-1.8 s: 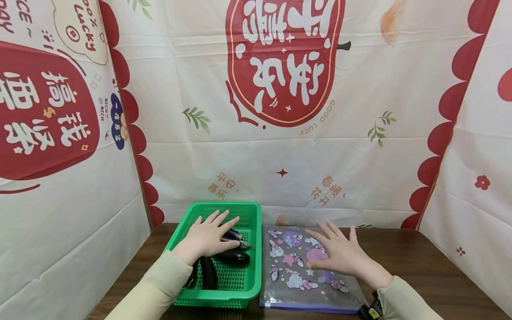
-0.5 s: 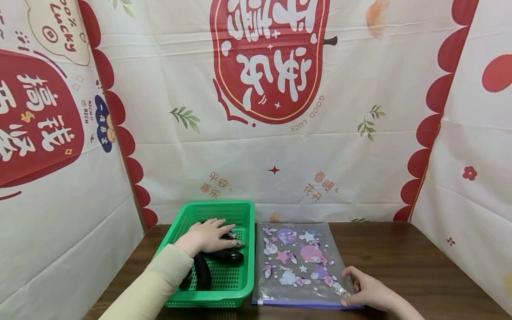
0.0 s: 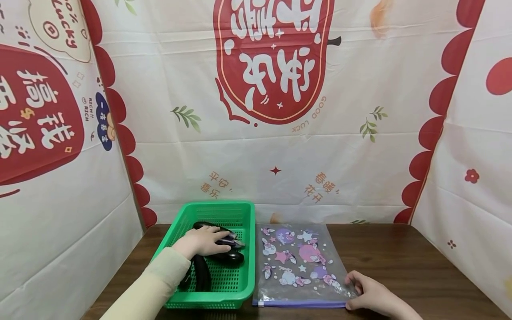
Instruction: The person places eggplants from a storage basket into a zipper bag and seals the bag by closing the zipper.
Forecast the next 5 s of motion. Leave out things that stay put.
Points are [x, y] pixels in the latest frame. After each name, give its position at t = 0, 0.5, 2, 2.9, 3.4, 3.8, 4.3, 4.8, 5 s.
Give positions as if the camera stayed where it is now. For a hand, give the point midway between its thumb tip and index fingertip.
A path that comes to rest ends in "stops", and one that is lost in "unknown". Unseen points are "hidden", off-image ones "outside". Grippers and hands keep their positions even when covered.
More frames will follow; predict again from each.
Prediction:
left hand: [237, 240] [233, 243] [237, 251] [239, 259] stops

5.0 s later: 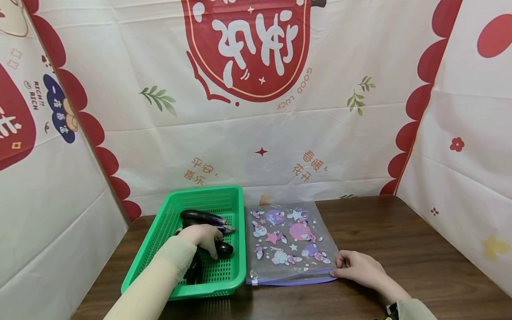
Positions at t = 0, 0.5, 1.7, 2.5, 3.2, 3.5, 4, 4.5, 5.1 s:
dark purple eggplant: [214, 247] [213, 246] [215, 240] [215, 236] [212, 235] [212, 235] [211, 236] [210, 237] [208, 231]
left hand: [229, 250] [229, 251] [232, 248] [229, 243] [227, 241] [228, 241] [228, 243] [228, 243] [227, 237]

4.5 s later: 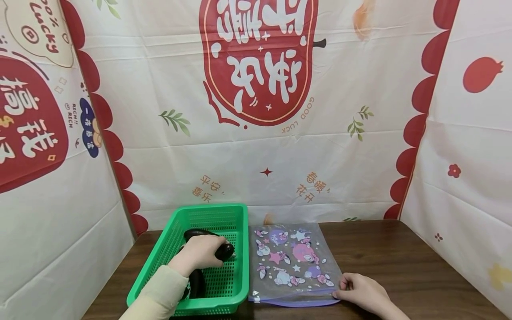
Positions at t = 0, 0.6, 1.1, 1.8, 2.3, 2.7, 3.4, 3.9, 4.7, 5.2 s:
dark purple eggplant: [215, 250] [214, 244] [214, 243] [212, 238] [207, 233] [204, 233] [210, 239] [220, 248] [252, 271] [278, 294]
left hand: [232, 256] [231, 251] [231, 249] [230, 242] [224, 235] [221, 234] [225, 239] [235, 248] [267, 282] [295, 310]

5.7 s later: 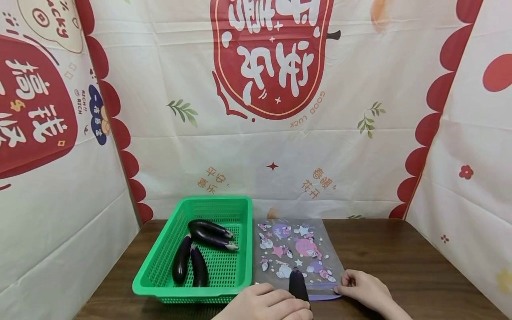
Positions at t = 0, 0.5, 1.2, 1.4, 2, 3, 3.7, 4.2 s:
dark purple eggplant: [299, 298] [304, 292] [311, 299] [313, 304] [308, 301] [304, 299] [302, 300] [300, 298]
left hand: outside [323, 319] outside outside outside outside outside [313, 315]

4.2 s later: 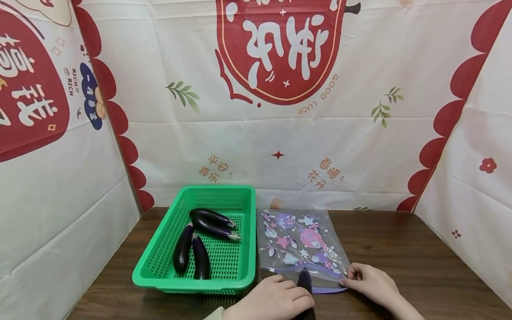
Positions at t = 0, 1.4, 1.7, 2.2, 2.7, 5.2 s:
left hand: [319, 314] [320, 318] outside outside stops

